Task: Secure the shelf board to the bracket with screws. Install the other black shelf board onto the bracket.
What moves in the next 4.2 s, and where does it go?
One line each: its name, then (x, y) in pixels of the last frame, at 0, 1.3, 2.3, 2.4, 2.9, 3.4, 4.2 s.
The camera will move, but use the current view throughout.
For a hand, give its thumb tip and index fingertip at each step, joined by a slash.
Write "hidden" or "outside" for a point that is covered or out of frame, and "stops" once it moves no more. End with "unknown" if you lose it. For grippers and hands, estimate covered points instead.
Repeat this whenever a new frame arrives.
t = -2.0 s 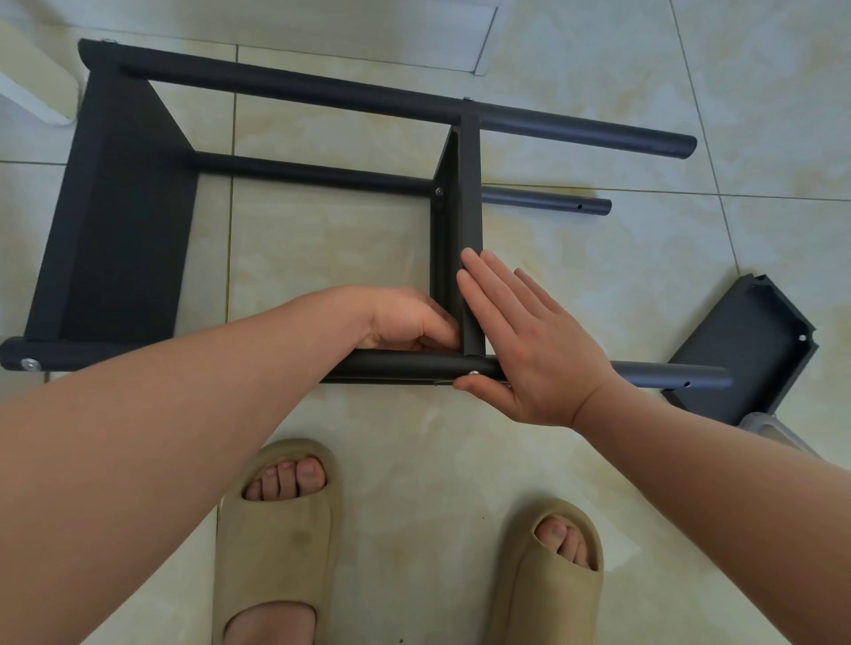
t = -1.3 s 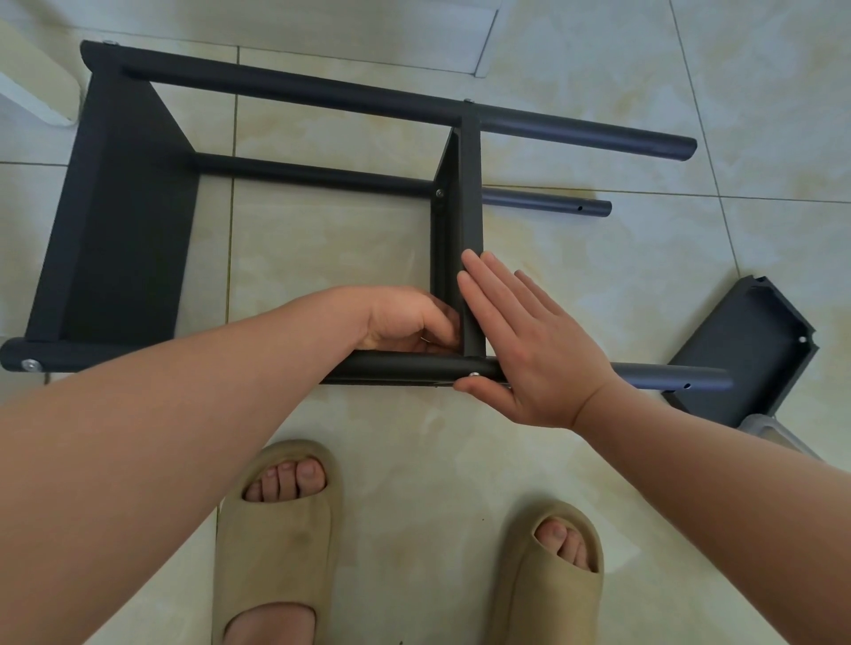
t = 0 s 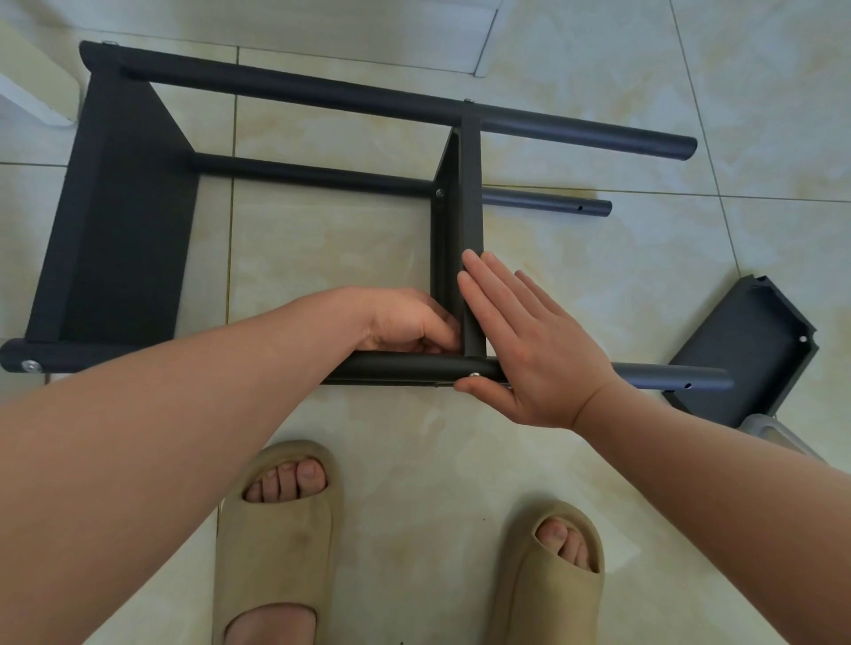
black shelf rack: (463, 231) (469, 250) (585, 17) outside outside hidden outside
left hand: (450, 354)/(456, 358) (512, 178)/(533, 113) unknown
right hand: (452, 370)/(469, 272) (535, 383)/(530, 365) (796, 279)/(824, 204) outside outside unknown

